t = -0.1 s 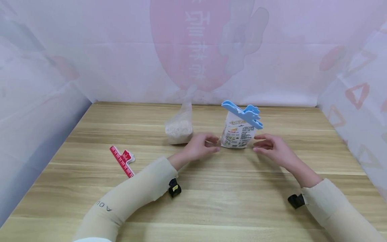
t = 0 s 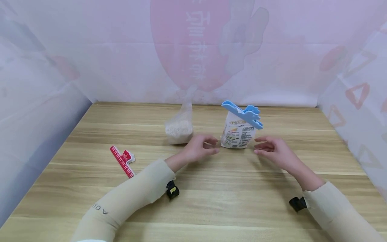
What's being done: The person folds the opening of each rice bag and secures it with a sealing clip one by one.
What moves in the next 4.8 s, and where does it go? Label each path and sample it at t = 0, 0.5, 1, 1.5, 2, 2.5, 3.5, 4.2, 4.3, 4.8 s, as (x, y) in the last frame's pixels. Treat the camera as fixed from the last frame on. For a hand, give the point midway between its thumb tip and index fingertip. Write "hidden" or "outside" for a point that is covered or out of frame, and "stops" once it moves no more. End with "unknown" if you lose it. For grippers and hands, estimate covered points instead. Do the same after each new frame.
left hand: (213, 146) (200, 154) (177, 154) (162, 144) (160, 137) (163, 133) (168, 134) (168, 137) (169, 137) (171, 141)
right hand: (249, 145) (241, 153) (225, 152) (209, 147) (196, 140) (192, 133) (184, 130) (184, 133) (184, 134) (187, 137)

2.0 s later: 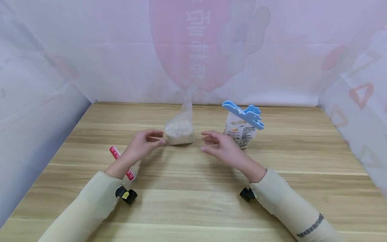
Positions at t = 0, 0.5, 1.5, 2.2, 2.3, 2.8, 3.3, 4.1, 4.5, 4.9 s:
clear plastic rice bag: (180, 129) (180, 129) (180, 129) (181, 131) (181, 132) (184, 134) (188, 140) (198, 151) (203, 156) (207, 163)
left hand: (159, 138) (162, 133) (167, 134) (168, 137) (169, 137) (171, 141) (175, 145) (184, 158) (188, 164) (192, 170)
right hand: (196, 140) (192, 133) (184, 130) (184, 133) (185, 134) (187, 137) (190, 143) (200, 154) (206, 161) (210, 169)

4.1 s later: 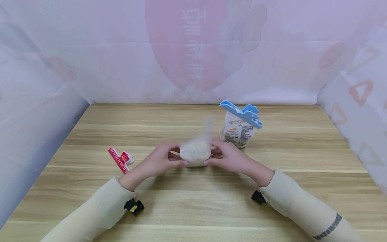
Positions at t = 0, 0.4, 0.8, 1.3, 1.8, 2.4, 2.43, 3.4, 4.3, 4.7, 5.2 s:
clear plastic rice bag: (197, 151) (201, 156) (206, 163) (210, 169) (211, 172) stops
left hand: (183, 158) (186, 164) (191, 170) (194, 176) (195, 178) (195, 167) (195, 166) (206, 166) (204, 162) stops
right hand: (198, 154) (204, 161) (208, 168) (212, 175) (216, 178) (216, 168) (216, 167) (216, 160) (214, 159) stops

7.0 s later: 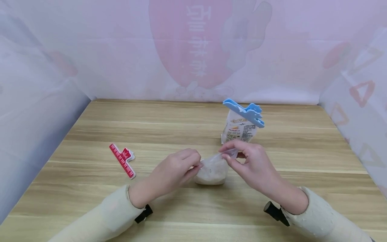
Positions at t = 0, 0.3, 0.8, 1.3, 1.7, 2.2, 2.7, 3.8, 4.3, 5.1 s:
left hand: (195, 166) (207, 158) (212, 159) (211, 159) (212, 160) (212, 160) (213, 160) (205, 165) (200, 164) (197, 166)
right hand: (216, 154) (216, 154) (216, 153) (217, 152) (216, 154) (217, 156) (216, 156) (216, 158) (213, 157) (210, 160)

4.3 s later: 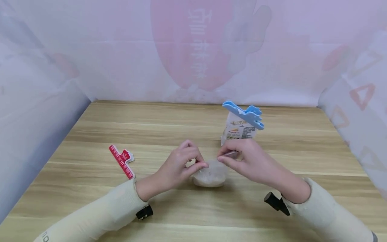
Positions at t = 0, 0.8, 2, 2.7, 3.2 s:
left hand: (200, 166) (196, 168) (196, 168) (157, 150) (130, 142)

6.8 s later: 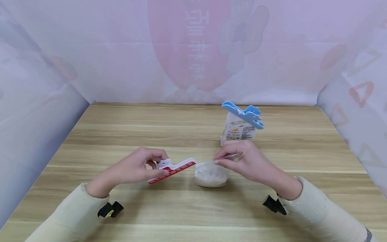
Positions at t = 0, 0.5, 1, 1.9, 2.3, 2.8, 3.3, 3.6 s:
red and white sealing clip: (171, 169) (179, 169) (183, 171) (187, 172) (189, 170) (192, 170) stops
left hand: (163, 170) (173, 170) (175, 174) (178, 177) (179, 175) (183, 175) stops
right hand: (210, 163) (210, 163) (210, 162) (209, 163) (209, 163) (212, 160) (221, 160) (221, 160)

